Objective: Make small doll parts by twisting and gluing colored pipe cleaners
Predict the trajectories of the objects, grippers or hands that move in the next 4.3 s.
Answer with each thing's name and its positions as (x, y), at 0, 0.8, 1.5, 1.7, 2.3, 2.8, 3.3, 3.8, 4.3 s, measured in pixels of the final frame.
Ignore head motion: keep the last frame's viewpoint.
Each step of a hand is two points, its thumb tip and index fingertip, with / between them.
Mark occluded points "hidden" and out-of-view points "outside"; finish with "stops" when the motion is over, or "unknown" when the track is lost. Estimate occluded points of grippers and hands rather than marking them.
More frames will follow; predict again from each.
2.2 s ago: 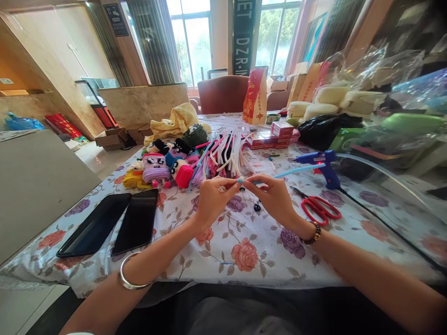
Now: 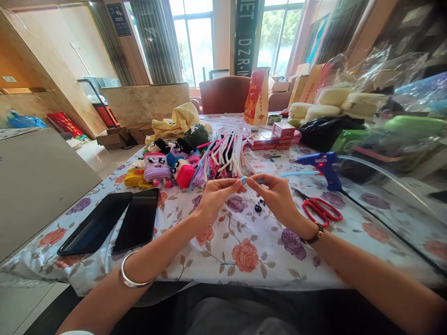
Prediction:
left hand: (246, 182)/(247, 184) (250, 187)/(246, 183) (252, 190)/(246, 186) (251, 189)/(248, 184) (247, 183)/(243, 190) (245, 180)/(244, 186) (245, 182)/(244, 185) (247, 185)/(241, 185) (244, 180)/(243, 182)

